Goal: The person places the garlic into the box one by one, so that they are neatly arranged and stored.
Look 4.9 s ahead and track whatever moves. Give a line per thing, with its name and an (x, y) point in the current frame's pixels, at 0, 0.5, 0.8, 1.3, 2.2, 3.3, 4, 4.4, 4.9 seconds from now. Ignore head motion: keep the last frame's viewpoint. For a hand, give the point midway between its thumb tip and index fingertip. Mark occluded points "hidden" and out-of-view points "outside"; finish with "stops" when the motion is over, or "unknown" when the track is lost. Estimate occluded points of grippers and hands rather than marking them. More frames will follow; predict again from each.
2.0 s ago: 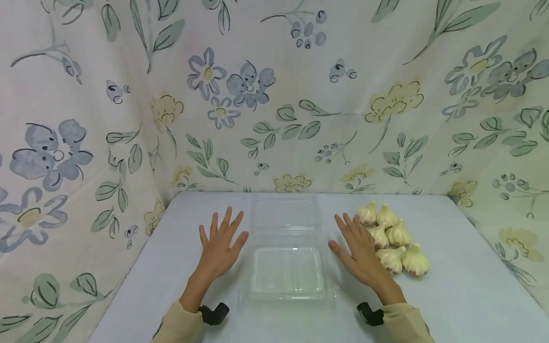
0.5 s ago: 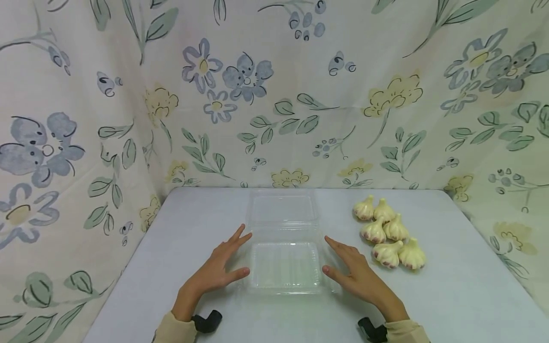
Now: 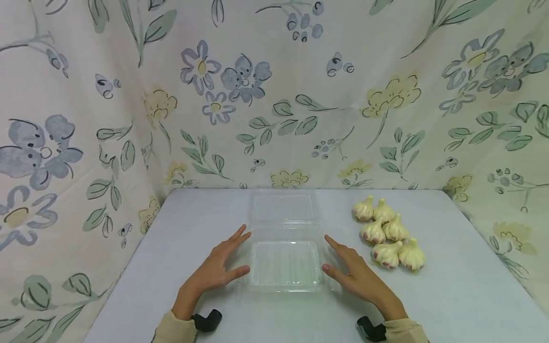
garlic bulb: (411, 255) (411, 255) (411, 255) (411, 255) (411, 255) (411, 255) (411, 254) (413, 252) (416, 237)
right hand: (325, 252) (325, 250) (324, 249) (324, 248) (363, 233) (409, 245) (411, 255) (416, 253) (418, 235)

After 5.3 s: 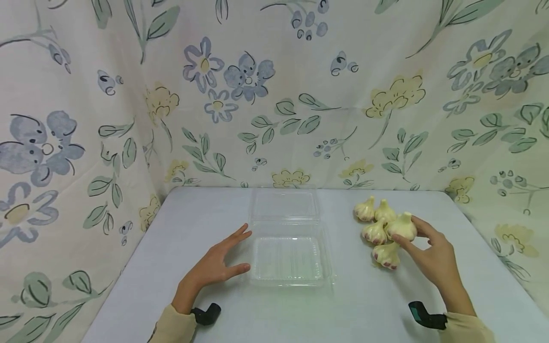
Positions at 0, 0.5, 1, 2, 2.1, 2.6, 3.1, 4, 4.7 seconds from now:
garlic bulb: (401, 229) (375, 228) (354, 231) (312, 238) (309, 238) (300, 240) (289, 238) (272, 238) (266, 241)
right hand: (403, 227) (378, 227) (356, 231) (311, 240) (308, 240) (297, 242) (285, 240) (268, 239) (261, 242)

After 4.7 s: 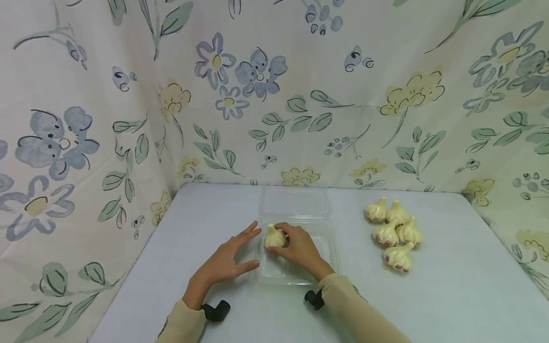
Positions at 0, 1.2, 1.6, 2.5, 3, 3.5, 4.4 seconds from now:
right hand: (270, 240) (270, 240) (270, 239) (294, 236) (306, 236) (315, 235) (354, 229)

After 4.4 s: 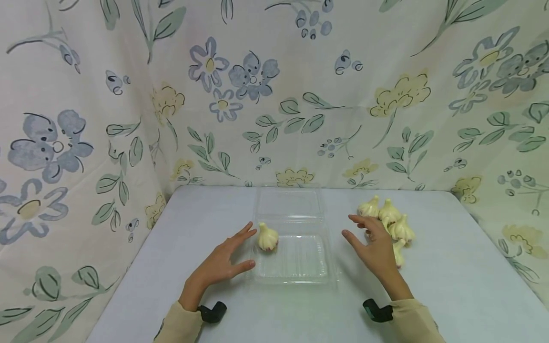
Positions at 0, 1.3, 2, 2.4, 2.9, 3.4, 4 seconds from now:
garlic bulb: (398, 254) (398, 254) (390, 253) (389, 253) (388, 252) (386, 252) (380, 245)
right hand: (347, 227) (392, 239) (395, 251) (390, 253) (388, 252) (388, 253) (382, 247)

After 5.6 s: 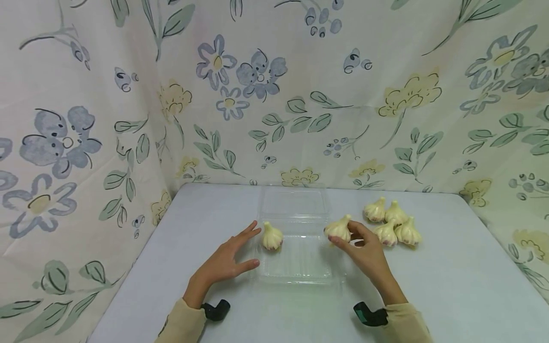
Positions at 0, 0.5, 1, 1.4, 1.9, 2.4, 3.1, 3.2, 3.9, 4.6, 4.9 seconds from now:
garlic bulb: (338, 231) (325, 234) (312, 238) (299, 242) (285, 250) (279, 256) (274, 259) stops
right hand: (336, 233) (325, 237) (311, 239) (296, 244) (281, 254) (275, 259) (270, 261) (268, 262) (266, 264) (269, 262) (271, 262)

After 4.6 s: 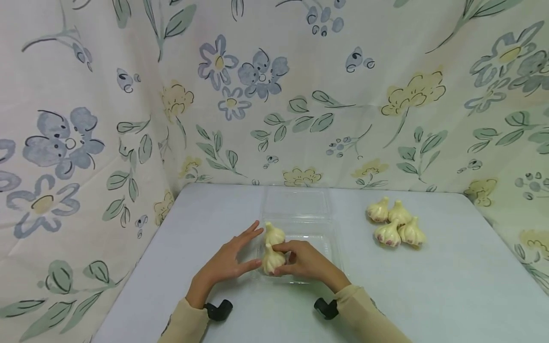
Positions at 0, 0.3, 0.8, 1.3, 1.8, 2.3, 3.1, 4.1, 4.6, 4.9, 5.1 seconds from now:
right hand: (271, 263) (273, 262) (274, 262) (285, 254) (301, 246) (320, 235) (350, 231) (386, 234) (392, 233) stops

